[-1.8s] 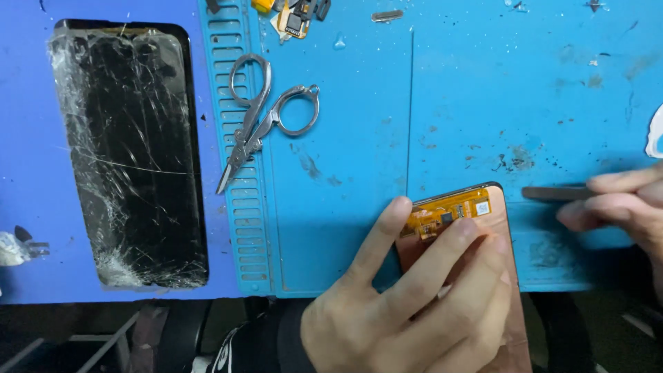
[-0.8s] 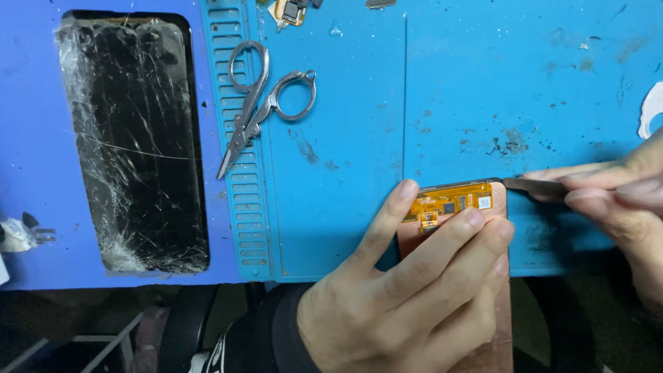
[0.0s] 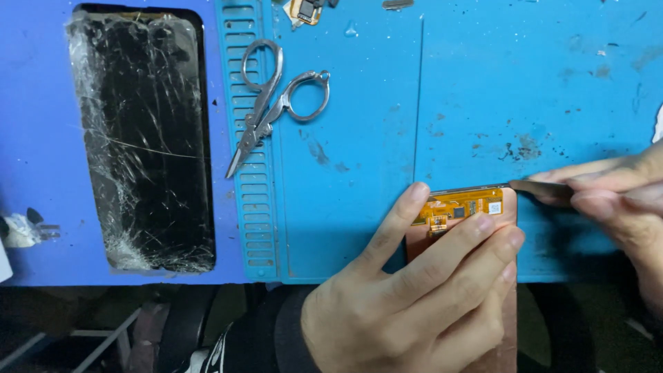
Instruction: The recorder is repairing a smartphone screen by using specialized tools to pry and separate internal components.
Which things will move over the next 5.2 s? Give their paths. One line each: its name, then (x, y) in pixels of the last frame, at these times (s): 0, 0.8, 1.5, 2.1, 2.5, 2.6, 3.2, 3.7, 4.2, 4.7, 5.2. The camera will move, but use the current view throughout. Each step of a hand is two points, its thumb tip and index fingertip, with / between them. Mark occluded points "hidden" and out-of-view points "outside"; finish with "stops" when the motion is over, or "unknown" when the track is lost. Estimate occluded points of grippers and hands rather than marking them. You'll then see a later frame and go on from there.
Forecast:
copper-backed phone display panel: (464, 269) (460, 270) (450, 270) (442, 269) (436, 270) stops
flat metal pry tool: (561, 192) (561, 190) (559, 195) (555, 199) (546, 194) (553, 199) (549, 194) (552, 195) (547, 191) (543, 192) (536, 186)
left hand: (474, 294)/(481, 283) (477, 289)/(476, 285) (458, 289)/(478, 268) (439, 296)/(466, 275) (438, 299)/(462, 276) stops
right hand: (587, 192)/(554, 187) (582, 185)/(554, 189) (586, 195)/(566, 192) (585, 199)/(564, 195) (568, 198)/(543, 200) (573, 197)/(544, 200) (574, 196)/(542, 200) (575, 193)/(546, 196) (568, 194)/(539, 189) (569, 195)/(543, 197) (563, 197)/(536, 193)

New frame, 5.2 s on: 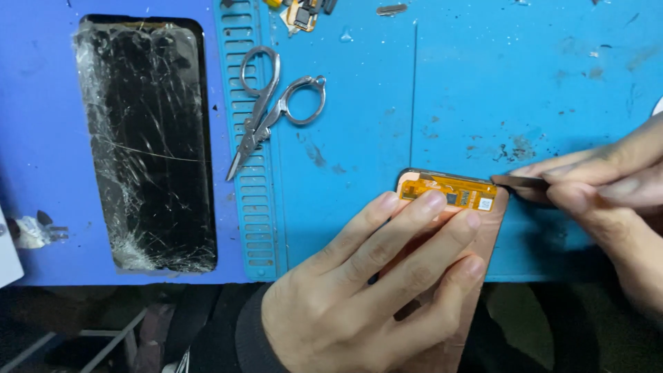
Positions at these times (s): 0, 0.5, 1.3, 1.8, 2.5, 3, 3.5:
right hand: (570, 195)/(543, 191) (570, 191)/(541, 196) (566, 191)/(538, 196) (569, 192)/(542, 198) (574, 195)/(547, 196) (563, 197)/(545, 203) (555, 200)/(529, 191)

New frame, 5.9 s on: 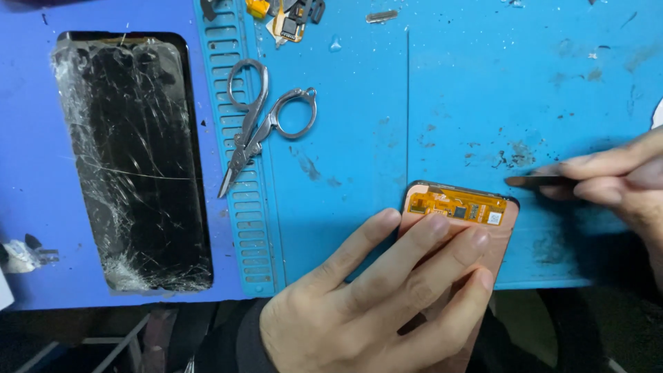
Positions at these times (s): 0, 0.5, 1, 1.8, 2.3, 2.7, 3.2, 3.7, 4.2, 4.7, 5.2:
flat metal pry tool: hidden hidden (563, 191) (551, 187) (547, 189) (544, 191) (536, 191) (535, 191) (549, 192) (558, 195) (560, 194)
left hand: (456, 312)/(480, 279) (454, 285)/(473, 274) (461, 313)/(476, 279) (449, 307)/(470, 278) (455, 322)/(469, 285) (451, 314)/(469, 284) (448, 316)/(470, 282) (445, 318)/(467, 285) stops

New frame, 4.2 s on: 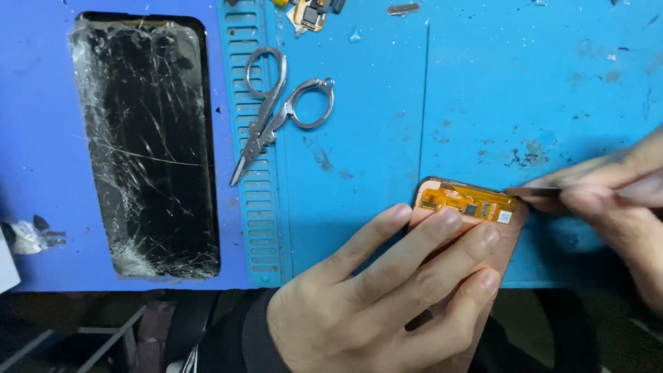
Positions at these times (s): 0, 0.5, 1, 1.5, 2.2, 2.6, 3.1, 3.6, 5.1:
flat metal pry tool: (555, 193) (566, 196) (566, 194) (565, 192) (556, 188) (551, 186) (547, 185) (561, 186) (538, 180)
left hand: (458, 308)/(482, 280) (458, 311)/(483, 282) (455, 310)/(483, 282) (460, 313)/(481, 281) (461, 308)/(477, 284) (461, 313)/(476, 283) (463, 311)/(482, 286) (462, 307)/(478, 287) (467, 317)/(470, 287)
right hand: (573, 191)/(541, 195) (581, 193)/(552, 196) (585, 189)/(555, 195) (578, 186)/(550, 192) (578, 187)/(557, 200) (573, 188)/(537, 190) (572, 186)/(530, 186) (576, 182)/(541, 187) (558, 170)/(530, 180)

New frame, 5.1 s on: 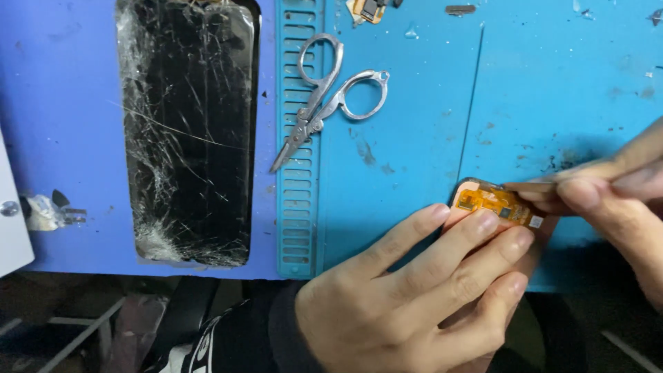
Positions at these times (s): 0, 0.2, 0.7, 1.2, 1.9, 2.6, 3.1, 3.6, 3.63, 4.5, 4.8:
flat metal pry tool: (552, 186) (544, 184) (539, 185) (549, 188) (562, 187) (550, 182) (552, 178) (559, 181) (554, 180) (552, 181) (570, 184)
left hand: (500, 312)/(503, 283) (497, 309)/(499, 285) (496, 307)/(499, 284) (503, 297)/(494, 284) (506, 293)/(495, 283) (504, 298)/(493, 286) stops
right hand: (574, 178)/(543, 186) (576, 176)/(551, 183) (573, 172)/(554, 185) (576, 180)/(552, 186) (582, 178)/(568, 186) (584, 171)/(566, 179) (580, 166)/(553, 178) (580, 171)/(567, 183) (576, 172)/(568, 182) (566, 171)/(567, 182) (562, 170)/(559, 180)

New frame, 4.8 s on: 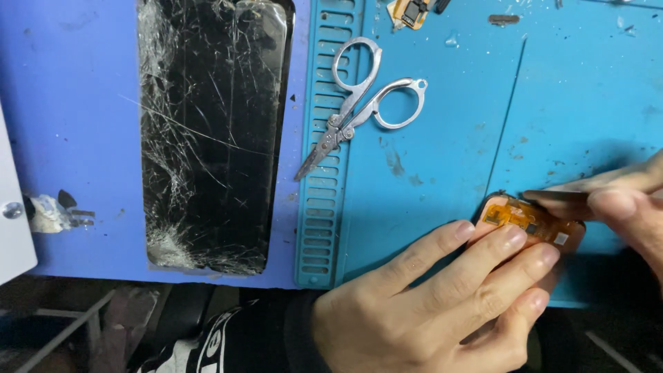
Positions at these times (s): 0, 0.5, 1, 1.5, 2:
flat metal pry tool: (576, 197) (547, 190) (552, 192) (558, 192) (584, 184)
right hand: (570, 183)/(564, 193) (574, 183)/(558, 191) (579, 179)/(549, 190) (578, 177)/(548, 186) (574, 178)/(563, 194)

